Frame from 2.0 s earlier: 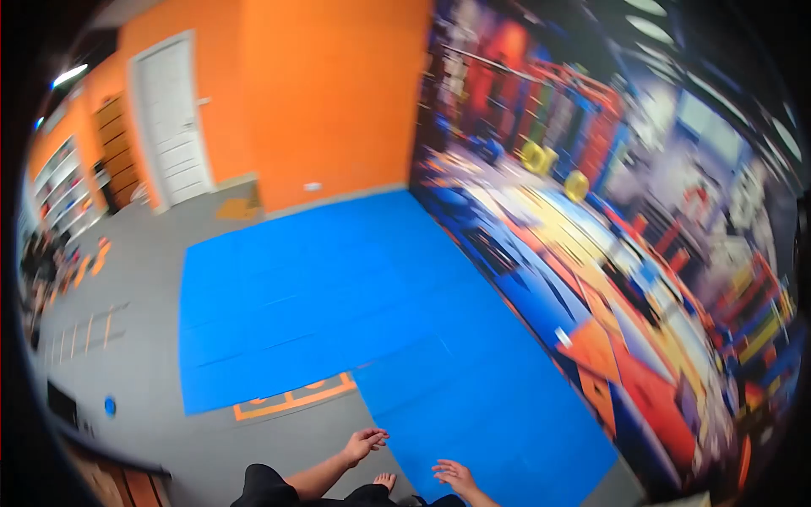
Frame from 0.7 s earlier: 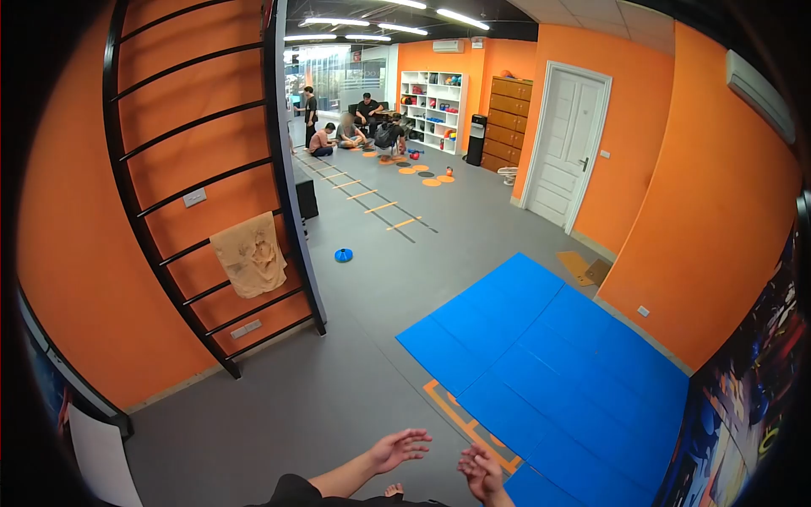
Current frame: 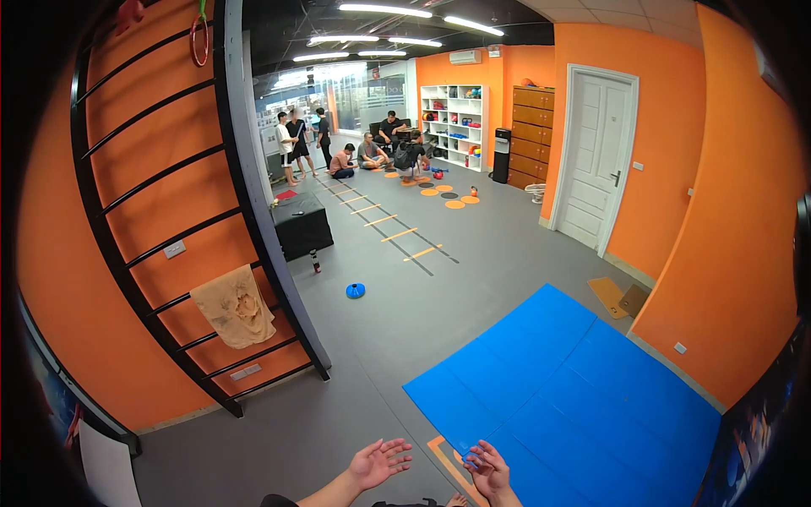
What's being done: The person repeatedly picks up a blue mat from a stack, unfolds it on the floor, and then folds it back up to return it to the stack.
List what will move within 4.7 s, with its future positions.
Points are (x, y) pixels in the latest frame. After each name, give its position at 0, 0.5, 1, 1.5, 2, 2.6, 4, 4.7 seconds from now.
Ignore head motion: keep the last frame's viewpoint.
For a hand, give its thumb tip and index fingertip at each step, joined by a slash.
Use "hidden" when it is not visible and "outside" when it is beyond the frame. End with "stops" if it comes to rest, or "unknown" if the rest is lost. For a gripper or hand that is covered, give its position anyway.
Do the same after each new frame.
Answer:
blue folding mat: (507, 365) (507, 365) (507, 365) (507, 365) (507, 365) (457, 413) (463, 397) (447, 412)
left hand: (380, 440)/(403, 441) (365, 372)/(384, 373) (393, 304)/(408, 310) (417, 308)/(428, 316) (440, 345)/(444, 352) (435, 379)/(430, 374) (440, 356)/(439, 350) (416, 373)/(417, 372)
right hand: (486, 455)/(482, 443) (468, 372)/(465, 366) (458, 345)/(459, 341) (496, 357)/(498, 355) (494, 388)/(495, 392) (483, 426)/(493, 433) (504, 406)/(510, 412) (481, 428)/(487, 431)

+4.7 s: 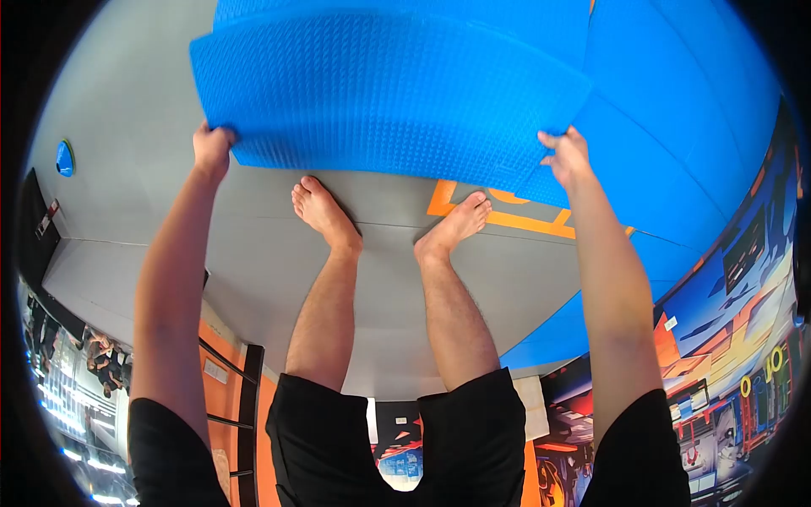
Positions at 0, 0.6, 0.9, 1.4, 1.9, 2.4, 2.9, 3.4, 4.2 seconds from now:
blue folding mat: (390, 89) (357, 81) (360, 63) (338, 112) hidden hidden outside (526, 504) (540, 483)
left hand: (229, 133)/(228, 120) (187, 146)/(175, 135) (253, 97)/(223, 95) (315, 178)/(306, 160) (252, 498)/(217, 482) outside outside/(479, 501) (546, 469)/(544, 465) (546, 460)/(549, 457)
right hand: (537, 134)/(547, 122) (563, 167)/(575, 163) (508, 138)/(517, 139) (459, 139)/(470, 111) (556, 446)/(590, 420) unknown

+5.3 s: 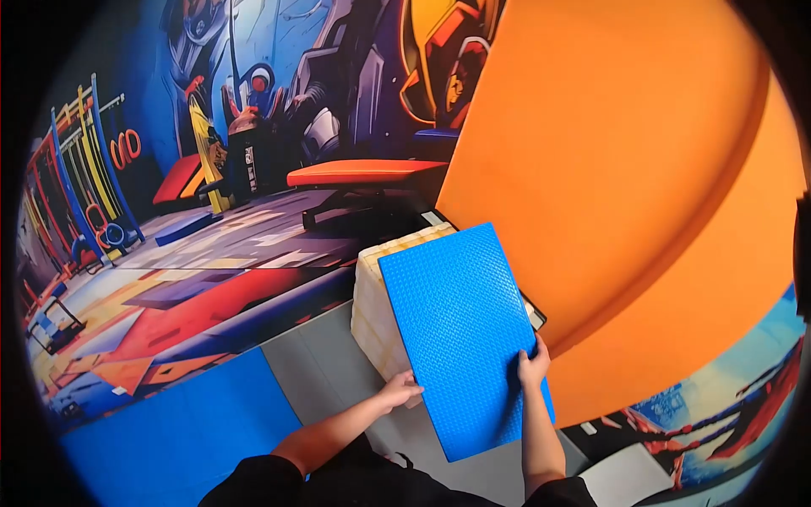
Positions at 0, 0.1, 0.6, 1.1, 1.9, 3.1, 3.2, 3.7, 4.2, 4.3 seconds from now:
blue folding mat: (464, 340) (458, 316) (420, 258) (439, 263) (433, 295) hidden hidden hidden hidden hidden
left hand: (423, 386)/(426, 377) (425, 358)/(427, 354) (408, 307)/(403, 314) (408, 306)/(400, 309) (367, 506)/(366, 503) unknown
right hand: (522, 350)/(536, 335) (515, 320)/(526, 305) (463, 273)/(473, 265) (462, 272)/(472, 263) (407, 423)/(398, 416) unknown

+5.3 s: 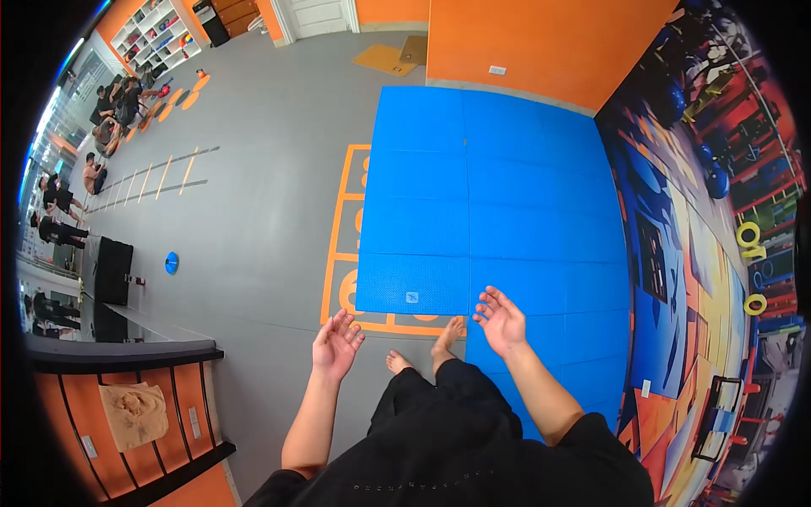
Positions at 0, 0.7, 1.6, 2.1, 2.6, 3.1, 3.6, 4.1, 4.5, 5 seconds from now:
blue folding mat: (418, 193) (418, 193) (408, 268) (405, 273) (409, 276) (404, 277) (398, 270) (390, 284) (382, 279) (340, 240)
left hand: (330, 320)/(343, 312) (366, 283)/(368, 287) (354, 284)/(353, 278) (346, 271)/(340, 261) (360, 260)/(354, 256) (351, 289)/(349, 285) (341, 283)/(337, 279) (381, 303)/(376, 310) (381, 306)/(377, 301) (322, 296)/(314, 282)
right hand: (501, 295)/(487, 290) (464, 268)/(467, 270) (468, 286)/(473, 281) (460, 275)/(469, 260) (454, 260)/(466, 259) (460, 281)/(466, 276) (456, 275)/(461, 271) (440, 267)/(446, 254) (433, 281)/(435, 273) (406, 263)/(412, 246)

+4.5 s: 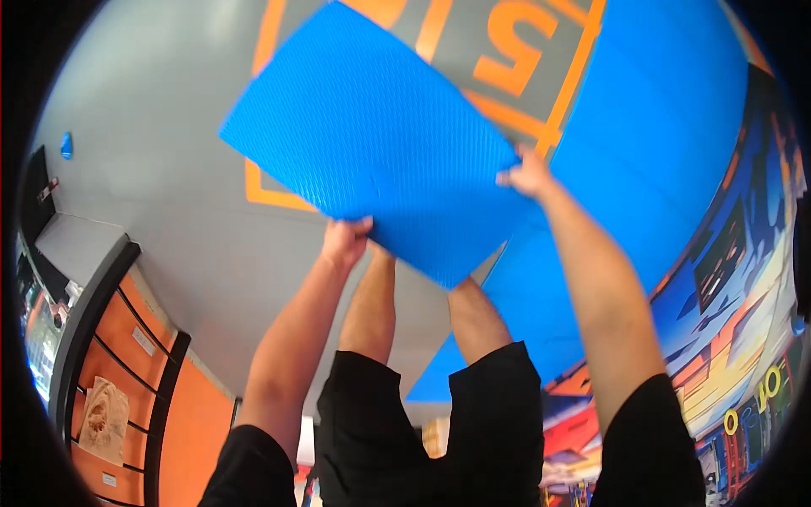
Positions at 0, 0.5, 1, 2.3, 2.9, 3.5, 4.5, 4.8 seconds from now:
blue folding mat: (378, 139) hidden hidden outside outside (469, 506) (468, 485) (470, 505)
left hand: (368, 218)/(359, 193) outside outside (504, 503)/(506, 501) (487, 495)/(489, 491) (470, 492)/(469, 490) (474, 482)/(474, 477) (469, 479)/(469, 474)
right hand: (500, 177)/(506, 152) outside/(625, 478) unknown

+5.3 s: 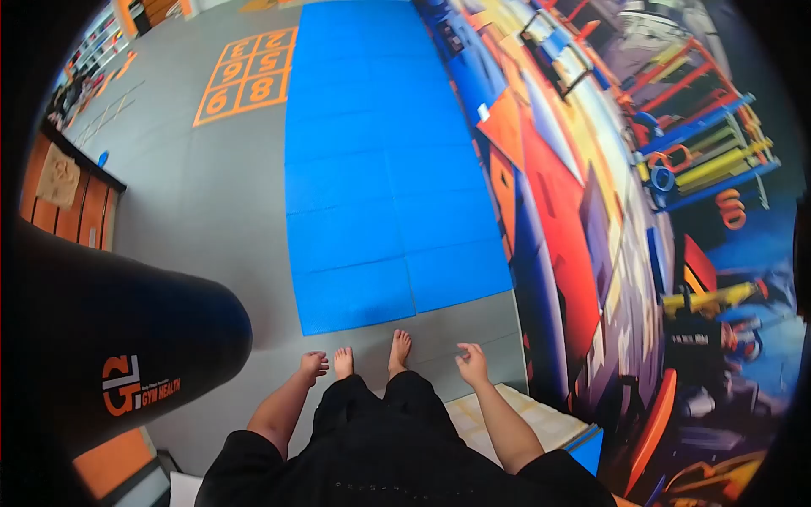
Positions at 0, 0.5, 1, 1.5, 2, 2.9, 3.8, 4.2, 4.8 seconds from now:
blue folding mat: (346, 222) (346, 222) (347, 278) (335, 257) (345, 270) (338, 255) (325, 277) (329, 265) (502, 223)
left hand: (325, 353)/(326, 354) (318, 325)/(319, 328) (309, 301)/(296, 299) (292, 317)/(289, 314) (300, 292)/(292, 288) (289, 328)/(289, 326) (333, 319)/(324, 325) (334, 324)/(327, 319) (399, 284)/(396, 262)
right hand: (460, 359)/(461, 346) (412, 293)/(417, 288) (395, 277)/(408, 269) (408, 297)/(416, 288) (403, 273)/(411, 266) (412, 303)/(420, 292) (387, 296)/(390, 289) (384, 304)/(386, 295) (471, 310)/(481, 301)

